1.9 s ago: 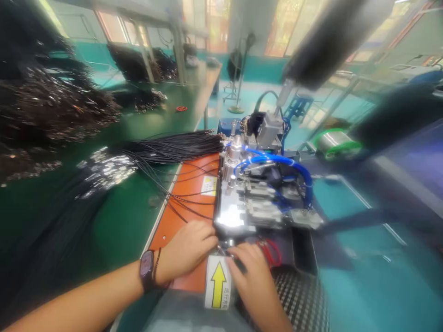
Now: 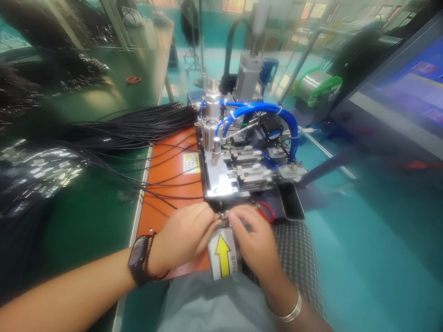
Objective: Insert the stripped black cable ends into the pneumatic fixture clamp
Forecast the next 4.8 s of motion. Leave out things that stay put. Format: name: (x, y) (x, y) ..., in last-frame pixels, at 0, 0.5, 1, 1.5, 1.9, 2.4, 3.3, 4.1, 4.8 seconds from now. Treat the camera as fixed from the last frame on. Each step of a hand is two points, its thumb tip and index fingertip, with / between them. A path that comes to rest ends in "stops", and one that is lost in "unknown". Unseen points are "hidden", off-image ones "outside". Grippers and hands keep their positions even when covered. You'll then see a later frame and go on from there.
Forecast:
black cable with stripped end: (224, 218) (225, 213) (228, 213) (228, 213) (228, 212) (229, 212) (224, 209) (204, 200) (189, 200)
left hand: (217, 222)/(212, 226) (209, 222)/(225, 216) (210, 219)/(228, 214) (212, 220)/(225, 215) (209, 224)/(228, 213) (209, 223)/(228, 213) (211, 222)/(220, 215) (213, 222)/(215, 225) (206, 227)/(212, 229)
right hand: (230, 215)/(225, 219) (230, 214)/(231, 223) (235, 214)/(233, 220) (233, 213)/(233, 218) (234, 208)/(231, 211) (235, 209)/(232, 212) (233, 211)/(225, 207) (234, 212)/(227, 208) (231, 210)/(234, 217)

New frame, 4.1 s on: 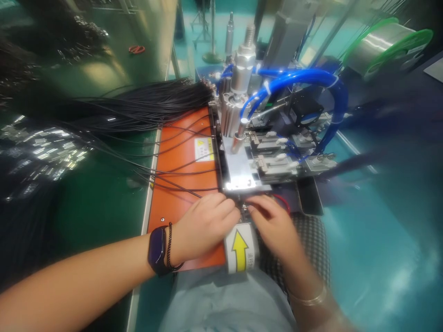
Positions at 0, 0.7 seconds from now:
black cable with stripped end: (219, 191) (203, 190)
left hand: (229, 216)/(231, 218) (221, 220)/(227, 222)
right hand: (251, 206)/(243, 201) (247, 203)/(250, 211)

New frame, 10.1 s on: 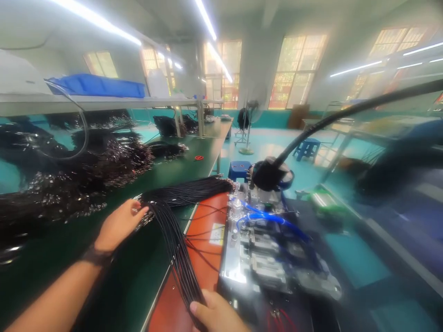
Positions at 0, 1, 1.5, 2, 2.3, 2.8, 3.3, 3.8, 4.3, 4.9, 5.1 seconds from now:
bundle of black cables: (176, 249) (182, 245) (181, 248) (181, 255) (180, 256) (191, 257) (195, 257) (194, 259) (192, 256) stops
black cable with stripped end: hidden hidden hidden (217, 304) (220, 304) (233, 305) (231, 302) stops
right hand: (188, 305)/(191, 315) (207, 285)/(198, 291) unknown

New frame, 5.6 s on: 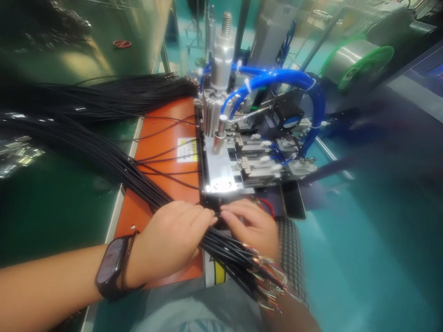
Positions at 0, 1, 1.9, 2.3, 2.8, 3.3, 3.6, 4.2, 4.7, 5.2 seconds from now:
bundle of black cables: (142, 184) (144, 183) (153, 183) (153, 183) (152, 184) (150, 184) (149, 187) (142, 186) (138, 190) (137, 179)
black cable with stripped end: (217, 215) (223, 213) (223, 210) (222, 210) (221, 209) (221, 208) (216, 206) (204, 203) (198, 212) (194, 195)
left hand: (204, 226)/(208, 226) (204, 229)/(223, 213) (203, 220)/(219, 212) (201, 220)/(220, 214) (202, 220)/(228, 212) (199, 223)/(226, 213) (198, 224)/(208, 220) (199, 231)/(207, 225) (200, 233)/(210, 217) (190, 223)/(204, 216)
right hand: (225, 211)/(220, 211) (229, 214)/(230, 223) (232, 212)/(234, 217) (234, 207)/(231, 209) (235, 208)/(231, 213) (230, 208)/(230, 212) (233, 209)/(228, 206) (233, 209)/(232, 212) (234, 210)/(234, 209) (234, 251)/(221, 241)

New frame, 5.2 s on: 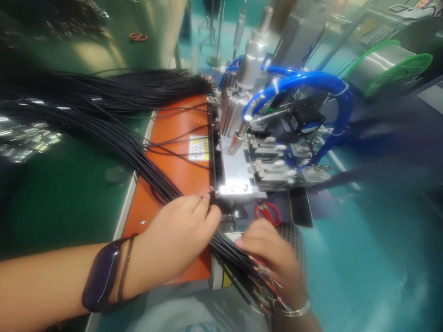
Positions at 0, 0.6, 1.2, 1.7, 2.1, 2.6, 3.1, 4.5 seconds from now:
left hand: (201, 222)/(214, 216) (218, 235)/(233, 219) (208, 232)/(224, 227) (206, 227)/(215, 234) (214, 226)/(215, 233) (218, 223)/(215, 230) (217, 227)/(216, 235) (212, 228)/(236, 216)
right hand: (247, 256)/(235, 244) (234, 227)/(229, 225) (246, 227)/(245, 219) (243, 228)/(239, 228) (241, 218)/(236, 226) (243, 219)/(235, 221) (240, 225)/(235, 226) (242, 214)/(244, 221)

